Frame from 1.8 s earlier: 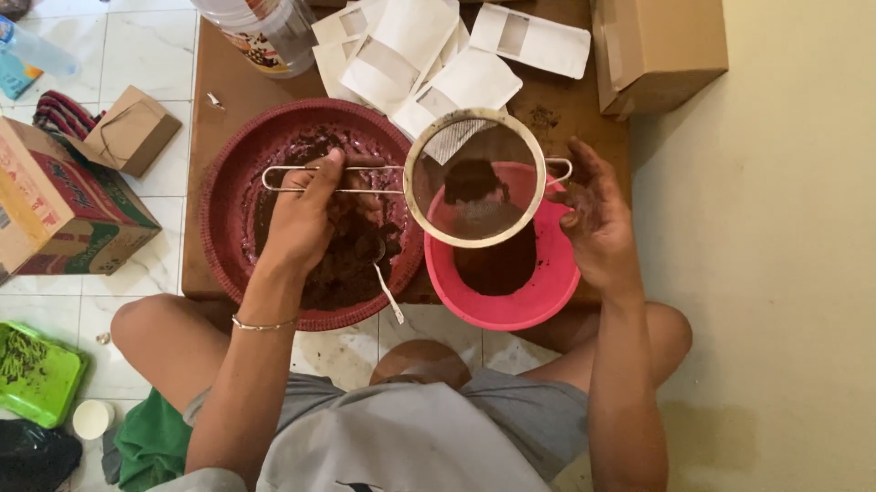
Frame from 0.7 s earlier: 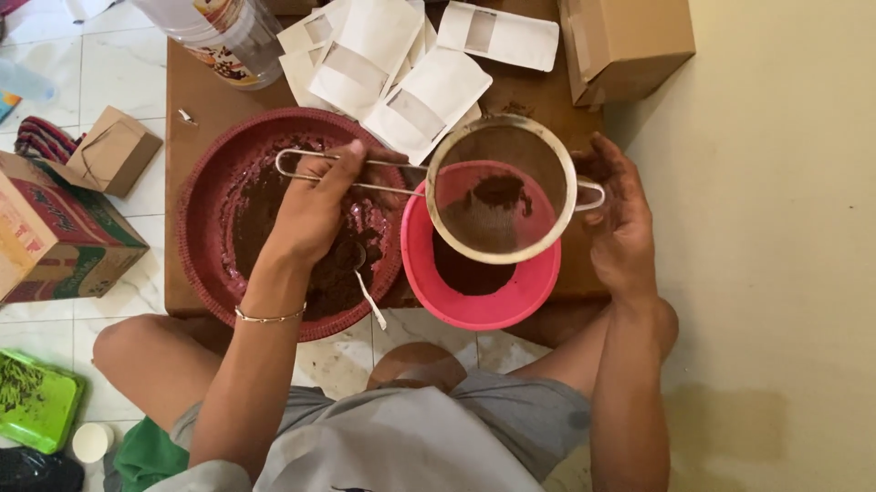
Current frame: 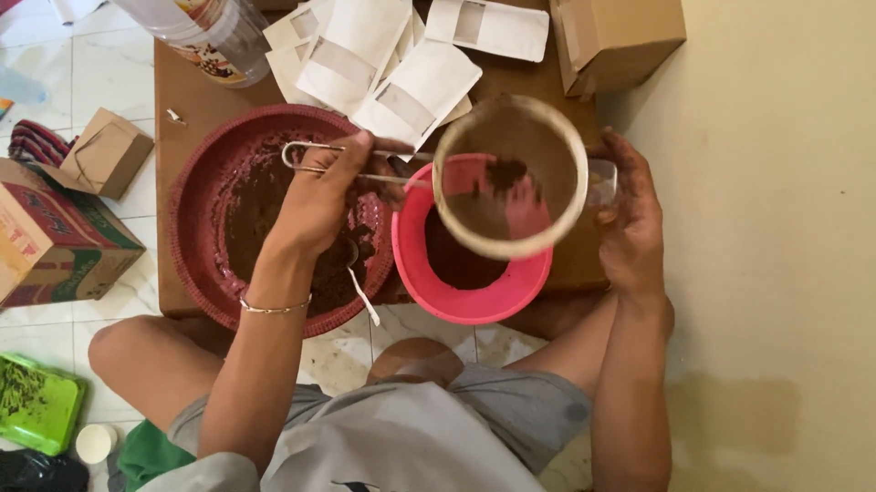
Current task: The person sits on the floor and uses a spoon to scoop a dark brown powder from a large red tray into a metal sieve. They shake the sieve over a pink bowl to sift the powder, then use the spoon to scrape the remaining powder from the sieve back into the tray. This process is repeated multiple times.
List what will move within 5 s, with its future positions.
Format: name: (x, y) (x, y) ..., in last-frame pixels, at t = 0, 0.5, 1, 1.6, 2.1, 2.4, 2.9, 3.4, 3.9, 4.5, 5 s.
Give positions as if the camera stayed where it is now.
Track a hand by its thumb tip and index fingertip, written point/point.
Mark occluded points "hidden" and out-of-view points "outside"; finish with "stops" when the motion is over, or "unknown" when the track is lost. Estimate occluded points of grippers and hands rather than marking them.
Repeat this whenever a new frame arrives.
metal sieve with wire handle: (509, 176) (519, 203) (485, 217) (451, 231) (450, 223) (446, 214) (401, 220) (277, 234) (258, 251) (266, 259) (283, 260)
metal spoon: (357, 286) (357, 286) (357, 286) (357, 286) (357, 286) (357, 286) (357, 286) (381, 291) (371, 288) (254, 288) (323, 222)
left hand: (359, 136)/(398, 141) (369, 147)/(408, 160) (334, 168)/(371, 174) (305, 187)/(342, 192) (304, 184)/(344, 191) (305, 181)/(342, 185) (256, 211)/(301, 208) (173, 274)/(204, 274) (148, 283)/(196, 273) (164, 282)/(215, 273) (180, 278)/(228, 270)
right hand: (610, 215)/(618, 132) (608, 247)/(624, 148) (566, 260)/(588, 163) (532, 269)/(543, 163) (518, 249)/(534, 162) (523, 249)/(531, 162) (534, 283)/(537, 221) (403, 320)/(413, 318) (409, 306)/(400, 311) (313, 312)/(298, 290) (371, 252)/(366, 234)

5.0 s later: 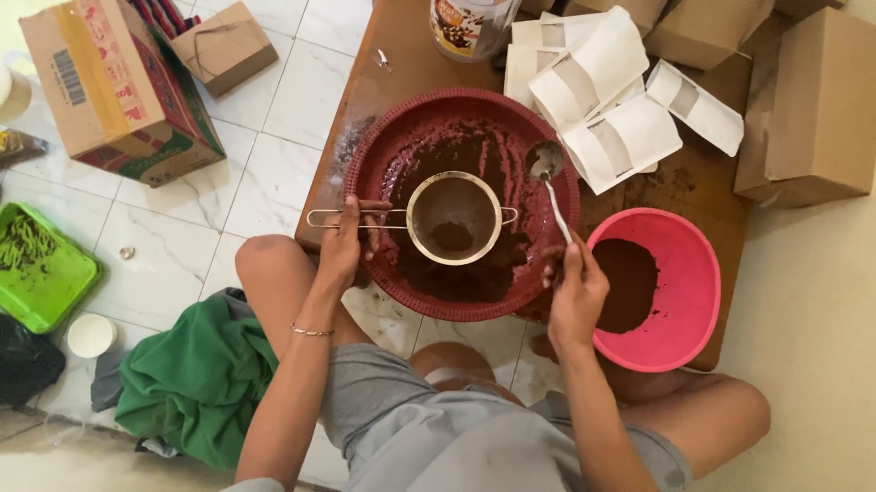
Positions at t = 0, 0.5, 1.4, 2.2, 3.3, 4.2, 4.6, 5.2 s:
metal sieve with wire handle: (453, 217) (419, 170) (422, 175) (405, 166) (411, 165) (408, 163) (416, 172) (412, 173)
metal spoon: (554, 202) (532, 151) (532, 142) (513, 143) (472, 153) (536, 173) (547, 233) (553, 248)
left hand: (347, 194)/(387, 204) (302, 179)/(349, 177) (308, 178)/(352, 176) (285, 175)/(341, 203) (294, 173)/(345, 182) (287, 176)/(334, 170) (289, 168)/(343, 196) (292, 175)/(338, 174)
right hand: (575, 246)/(566, 227) (541, 175)/(536, 159) (553, 192)/(542, 176) (528, 165)/(523, 148) (510, 190)/(495, 164) (550, 205)/(538, 179) (560, 258)/(553, 237) (572, 283)/(563, 263)

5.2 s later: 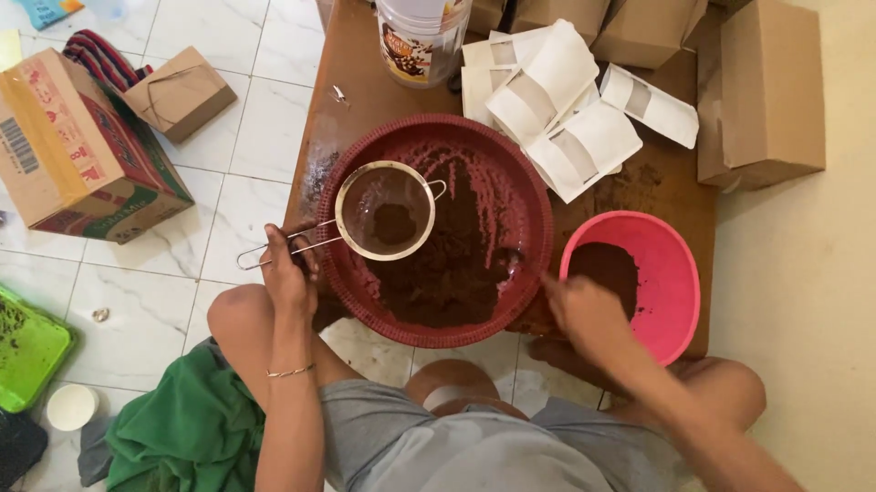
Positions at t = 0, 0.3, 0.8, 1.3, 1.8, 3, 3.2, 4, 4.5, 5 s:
metal sieve with wire handle: (385, 210) (388, 212) (397, 218) (430, 244) (483, 262) (479, 260) (478, 269) (406, 250) (383, 238) (377, 239)
metal spoon: (531, 269) (528, 266) (516, 304) (520, 313) (520, 313) (520, 313) (520, 313) (498, 307) (493, 288) (503, 209)
left hand: (262, 229)/(310, 220) (266, 228)/(314, 220) (274, 230)/(324, 227) (310, 258)/(354, 252) (354, 263)/(401, 260) (397, 275)/(391, 229) (395, 301)/(388, 275) (372, 320)/(359, 310) (355, 312)/(347, 298) (350, 313)/(347, 306)
right hand: (555, 299)/(543, 280) (542, 290)/(535, 271) (532, 327)/(519, 309) (514, 358)/(539, 321) (545, 250)/(516, 280) (533, 254)/(544, 294) (537, 255)/(543, 296) (504, 336)/(500, 357) (512, 334)/(509, 304) (518, 242)/(513, 221)

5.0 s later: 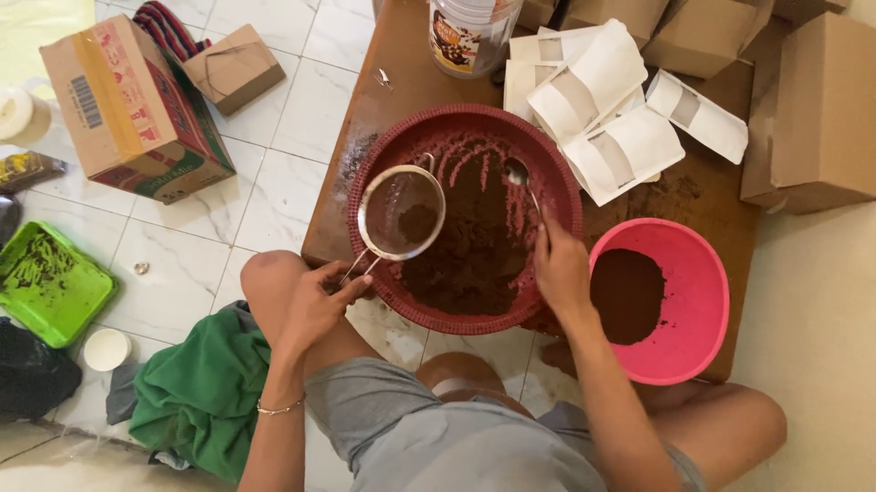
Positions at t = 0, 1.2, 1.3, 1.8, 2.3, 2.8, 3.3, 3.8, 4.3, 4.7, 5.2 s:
metal sieve with wire handle: (401, 213) (418, 209) (415, 213) (408, 215) (388, 210) (400, 216) (409, 218) (417, 220) (423, 218) (427, 222) (437, 225)
metal spoon: (530, 195) (493, 170) (474, 198) (517, 143) (465, 205) (470, 171) (525, 153) (538, 241) (534, 146) (545, 246) (531, 162)
left hand: (368, 282)/(366, 276) (369, 276)/(362, 269) (376, 284)/(367, 276) (371, 280)/(369, 270) (345, 277)/(351, 272) (357, 281)/(360, 277) (365, 284)/(368, 277) (375, 286)/(378, 278) (378, 285)/(380, 275) (382, 287)/(385, 277) (391, 291)/(391, 278)
right hand: (542, 229)/(538, 209) (518, 200)/(502, 174) (514, 219)/(494, 203) (528, 172)/(524, 150) (505, 211)/(481, 201) (499, 191)/(481, 176) (551, 175)/(535, 157) (559, 269)/(554, 247) (548, 172)/(546, 144) (567, 275)/(561, 252) (541, 191)/(538, 156)

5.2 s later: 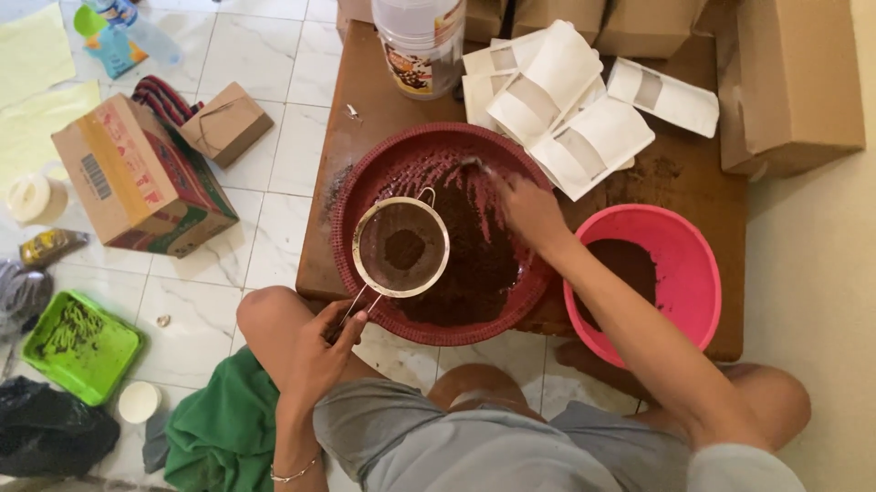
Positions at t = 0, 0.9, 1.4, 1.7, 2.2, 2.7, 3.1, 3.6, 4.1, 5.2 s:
metal sieve with wire handle: (400, 247) (386, 255) (364, 243) (362, 245) (359, 238) (353, 185) (355, 174) (385, 176) (397, 201) (563, 221)
metal spoon: (486, 172) (447, 208) (472, 164) (419, 238) (432, 174) (447, 160) (407, 244) (460, 240) (518, 236) (540, 286)
left hand: (362, 318)/(364, 305) (354, 324)/(356, 319) (334, 318)/(340, 311) (332, 317)/(339, 311) (333, 313)/(338, 309) (317, 268)/(325, 265) (316, 263)/(322, 253) (336, 265)/(346, 255) (365, 279)/(369, 269) (491, 275)/(487, 250)
right hand: (503, 198)/(493, 166) (480, 225)/(458, 208) (490, 191)/(484, 164) (460, 245)/(436, 234) (453, 201)/(442, 183) (462, 179)/(459, 163) (447, 244)/(428, 239) (427, 221)/(422, 219) (537, 261)/(524, 244) (632, 329)/(633, 286)

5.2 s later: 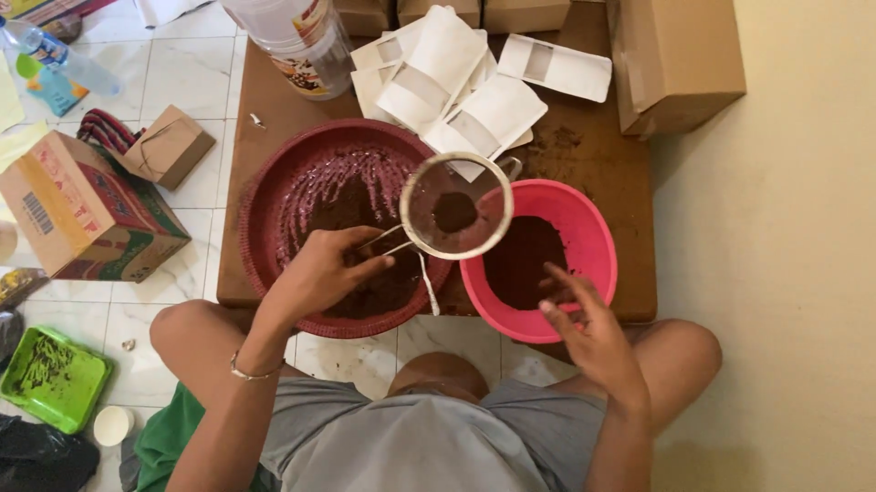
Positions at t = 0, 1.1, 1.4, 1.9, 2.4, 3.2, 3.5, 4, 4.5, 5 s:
metal sieve with wire handle: (456, 205) (550, 221) (556, 209) (533, 206) (520, 205) (538, 212) (550, 205) (571, 222) (583, 197) (592, 223)
left hand: (385, 266)/(386, 242) (442, 246)/(452, 216) (440, 242)/(453, 203) (422, 245)/(429, 206) (404, 241)/(417, 202) (421, 244)/(435, 207) (432, 239)/(440, 203) (447, 244)/(459, 208) (467, 230)/(482, 193) (465, 241)/(487, 205)
right hand: (540, 306)/(544, 263) (632, 220)/(671, 146) (650, 207)/(675, 144) (623, 202)/(648, 137) (596, 201)/(627, 131) (621, 211)/(642, 139) (648, 223)/(662, 142) (659, 222)/(685, 150) (682, 238)/(698, 155) (683, 235)/(709, 157)

